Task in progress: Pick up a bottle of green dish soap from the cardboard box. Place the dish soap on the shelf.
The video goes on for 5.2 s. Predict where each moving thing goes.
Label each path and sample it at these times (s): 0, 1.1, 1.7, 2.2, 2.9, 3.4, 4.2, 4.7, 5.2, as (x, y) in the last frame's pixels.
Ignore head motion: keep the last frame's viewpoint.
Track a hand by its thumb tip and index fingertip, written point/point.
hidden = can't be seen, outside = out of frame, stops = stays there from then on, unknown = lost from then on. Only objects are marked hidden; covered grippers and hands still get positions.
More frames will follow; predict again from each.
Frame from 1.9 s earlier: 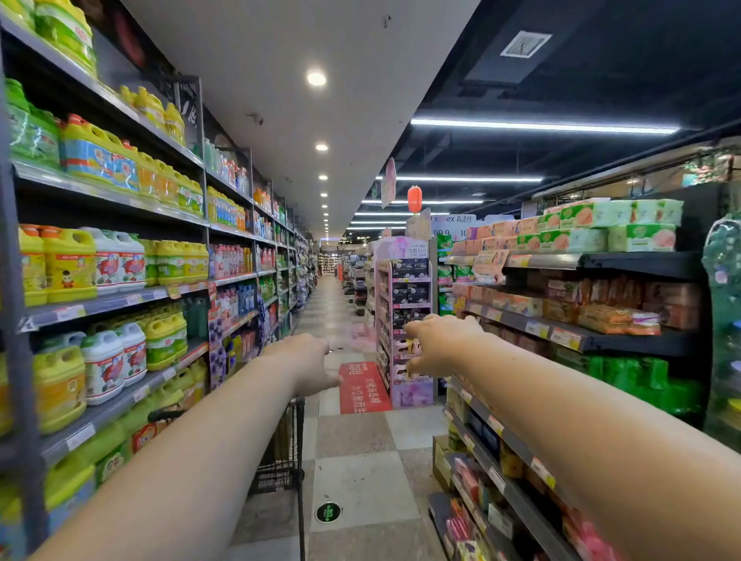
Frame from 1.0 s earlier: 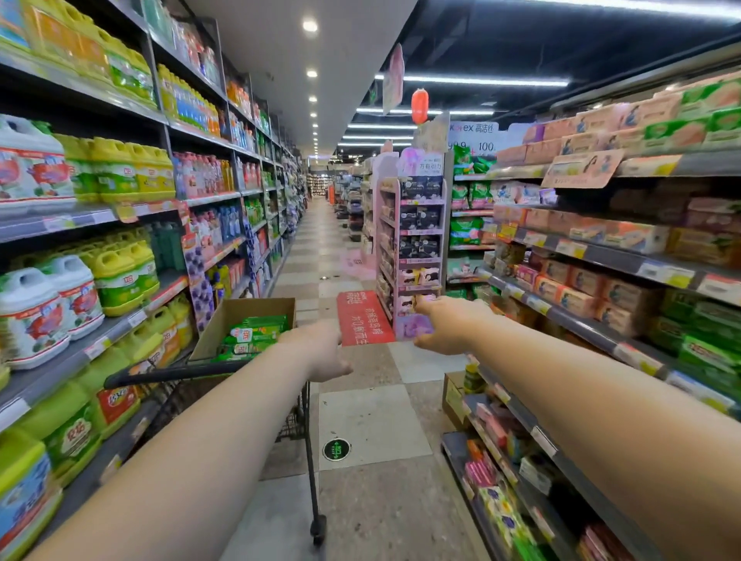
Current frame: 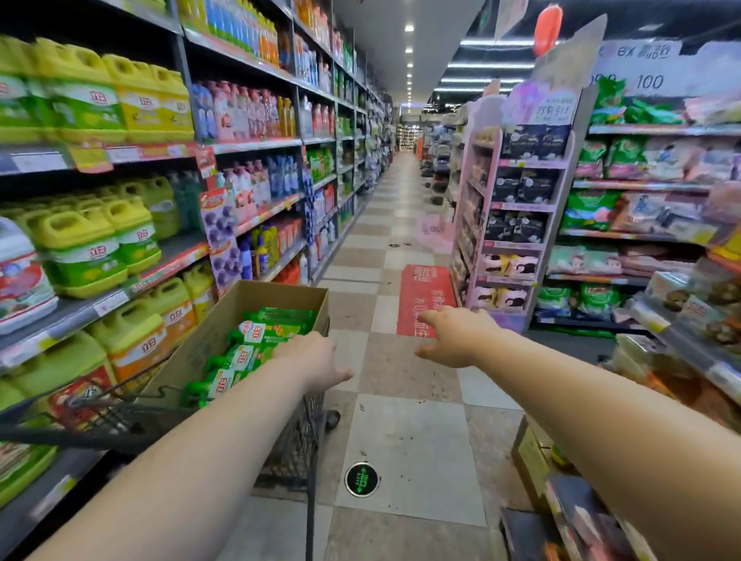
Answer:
green dish soap pump bottle with lime label: (225, 387) (225, 387) (225, 387) (225, 387) (244, 388) (240, 385) (238, 311) (308, 237) (370, 209)
left hand: (356, 369)/(331, 350) (331, 305)/(310, 306) (283, 330)/(259, 340) (243, 373)/(227, 390) (237, 383)/(225, 412) (241, 385)/(230, 401) (234, 305)/(221, 308) (310, 234)/(301, 234) (370, 208)/(364, 207)
right hand: (414, 345)/(418, 313) (354, 276)/(349, 268) (310, 294)/(296, 288) (261, 335)/(245, 335) (230, 378)/(219, 369) (230, 381)/(213, 367) (227, 305)/(216, 298) (304, 231)/(300, 225) (368, 204)/(365, 198)

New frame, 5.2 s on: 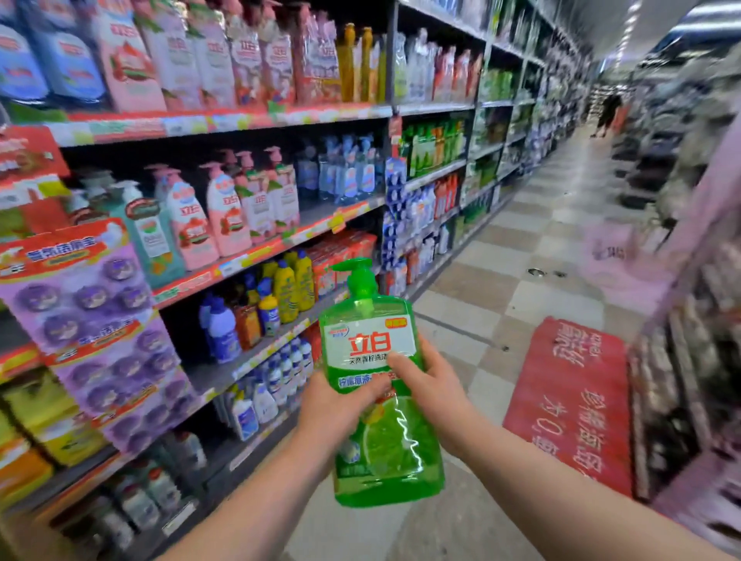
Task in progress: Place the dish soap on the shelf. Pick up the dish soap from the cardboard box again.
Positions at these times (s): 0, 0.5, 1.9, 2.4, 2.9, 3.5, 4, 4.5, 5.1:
green dish soap pump bottle with lime label: (380, 393) (410, 275) (376, 188) (335, 174) (308, 177) (293, 176) (298, 173) (305, 170) hidden
left hand: (388, 381)/(375, 363) (418, 269)/(410, 260) (374, 187)/(369, 185) (335, 176)/(326, 173) (311, 187)/(293, 184) (295, 187)/(271, 182) (300, 190)/(276, 185) (322, 208)/(306, 206) (337, 269)/(316, 274)
right hand: (387, 359)/(385, 334) (416, 257)/(416, 244) (367, 184)/(364, 179) (328, 173)/(324, 168) (307, 182)/(299, 170) (295, 185)/(288, 172) (306, 187)/(296, 173) (327, 199)/(310, 190) (332, 250)/(307, 244)

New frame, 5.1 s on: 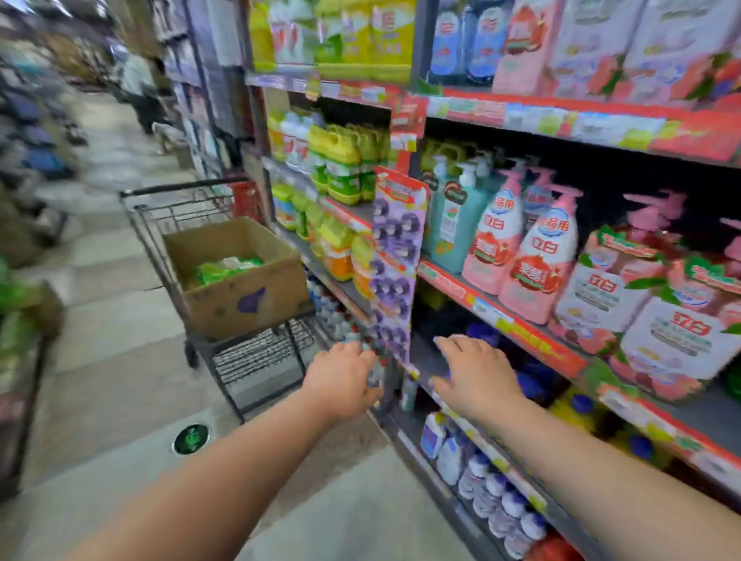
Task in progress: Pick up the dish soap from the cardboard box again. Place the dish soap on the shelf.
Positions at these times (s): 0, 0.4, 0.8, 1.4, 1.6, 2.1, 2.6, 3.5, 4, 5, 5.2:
green dish soap pump bottle with lime label: hidden hidden (227, 275) (227, 275) (227, 275) (227, 275) (227, 275) (226, 271) (217, 240) (139, 206) (102, 230)
left hand: (382, 386)/(369, 351) (219, 364)/(208, 342) (150, 304)/(141, 291) (129, 255)/(127, 248) (111, 237)/(112, 229) (150, 234)/(157, 228) (206, 243)/(213, 239) (221, 273)/(228, 280) (212, 249)/(220, 252) (136, 224)/(156, 221) (96, 252)/(121, 251)
right hand: (427, 376)/(432, 335) (255, 351)/(259, 315) (181, 291)/(185, 267) (175, 258)/(185, 243) (160, 253)/(175, 240) (192, 251)/(213, 246) (229, 259)/(252, 256) (234, 263)/(260, 270) (223, 236)/(250, 234) (144, 201)/(161, 196) (107, 226)/(109, 214)

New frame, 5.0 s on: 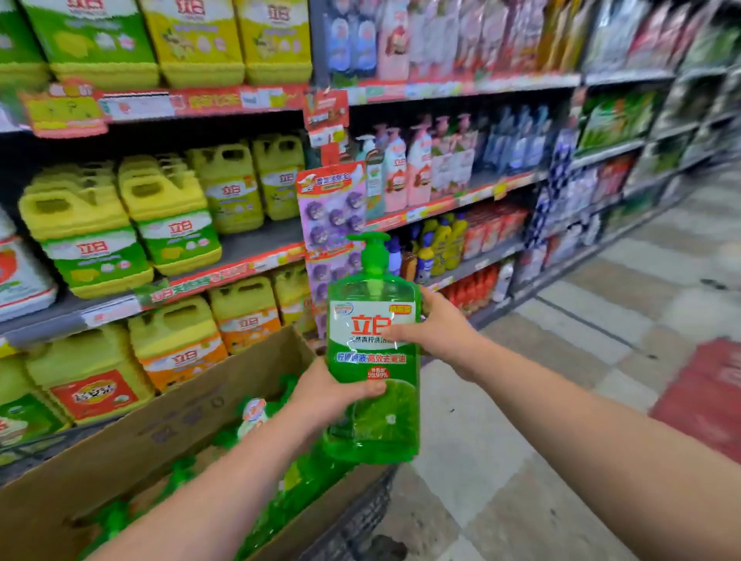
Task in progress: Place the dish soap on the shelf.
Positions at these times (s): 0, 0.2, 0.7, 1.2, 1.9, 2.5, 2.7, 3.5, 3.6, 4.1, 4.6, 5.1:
green dish soap pump bottle with lime label: (373, 361) (493, 336) (670, 287) (650, 223) (598, 186) (564, 171) (546, 163) (498, 147) (494, 147) (482, 150) (480, 149) (476, 148)
left hand: (388, 389)/(374, 364) (508, 368)/(491, 342) (696, 307)/(663, 287) (668, 237)/(647, 224) (606, 195)/(597, 186) (580, 177)/(567, 172) (562, 170)/(548, 164) (493, 145)/(475, 139) (487, 142)/(469, 135) (471, 138)/(455, 121) (463, 139)/(453, 128) (459, 137)/(453, 129)
right hand: (380, 336)/(391, 297) (502, 314)/(517, 277) (686, 262)/(688, 230) (664, 203)/(678, 177) (610, 170)/(611, 155) (573, 157)/(567, 142) (555, 151)/(550, 139) (503, 141)/(502, 126) (499, 141)/(498, 126) (489, 146)/(487, 131) (484, 130)/(485, 131) (483, 122)/(486, 127)

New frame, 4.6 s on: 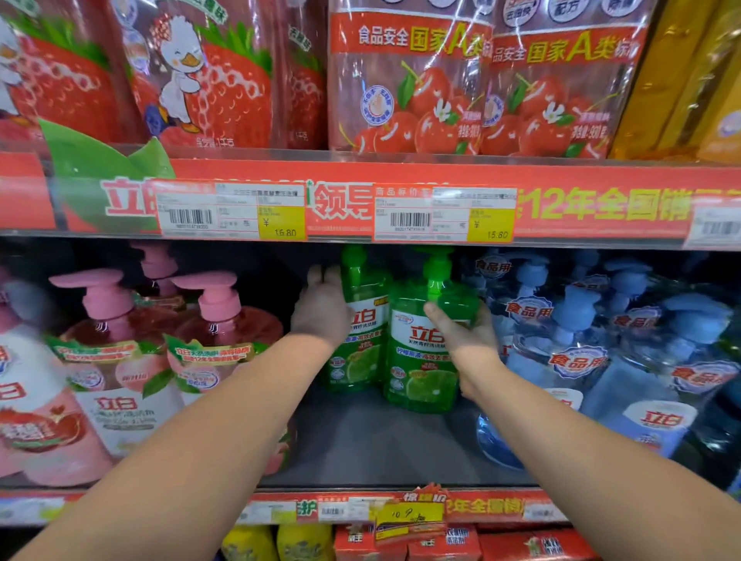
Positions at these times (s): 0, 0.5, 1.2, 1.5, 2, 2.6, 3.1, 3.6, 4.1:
left hand: (348, 309)/(336, 272) (336, 300)/(334, 275) (352, 311)/(332, 267) (353, 312)/(333, 269) (356, 311)/(330, 263) (369, 325)/(342, 260) (375, 445)/(364, 389) outside unknown
right hand: (422, 304)/(457, 296) (431, 279)/(476, 285) (431, 278)/(479, 282) (431, 278)/(477, 284) (430, 281)/(473, 288) (421, 301)/(459, 270) (425, 442)/(428, 374) outside unknown

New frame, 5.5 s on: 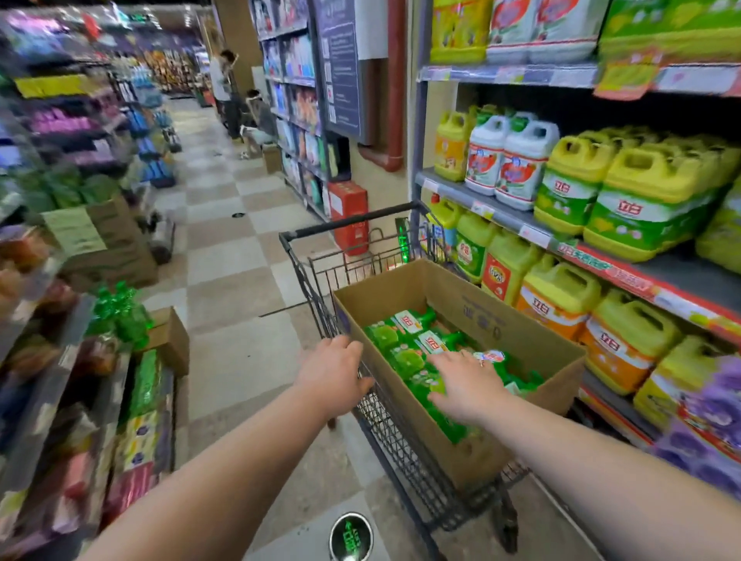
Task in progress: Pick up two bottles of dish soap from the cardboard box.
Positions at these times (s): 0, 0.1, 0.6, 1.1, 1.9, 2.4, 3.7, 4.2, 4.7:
green dish soap pump bottle with round blue sticker: (477, 372) (477, 372) (477, 372) (477, 372) (477, 372) (451, 370) (455, 387) (459, 400) (450, 387)
left hand: (374, 375)/(360, 349) (372, 364)/(359, 340) (356, 296)/(353, 282) (404, 324)/(412, 311) (411, 332)/(410, 325) (414, 337)/(417, 332) (426, 360)/(414, 348) (433, 371)/(423, 353) (421, 349)/(421, 343)
right hand: (427, 392)/(426, 353) (423, 377)/(422, 340) (441, 349)/(462, 331) (455, 373)/(484, 368) (460, 359)/(511, 356) (452, 356)/(496, 354) (456, 369)/(482, 381) (459, 376)/(494, 398) (450, 361)/(477, 388)

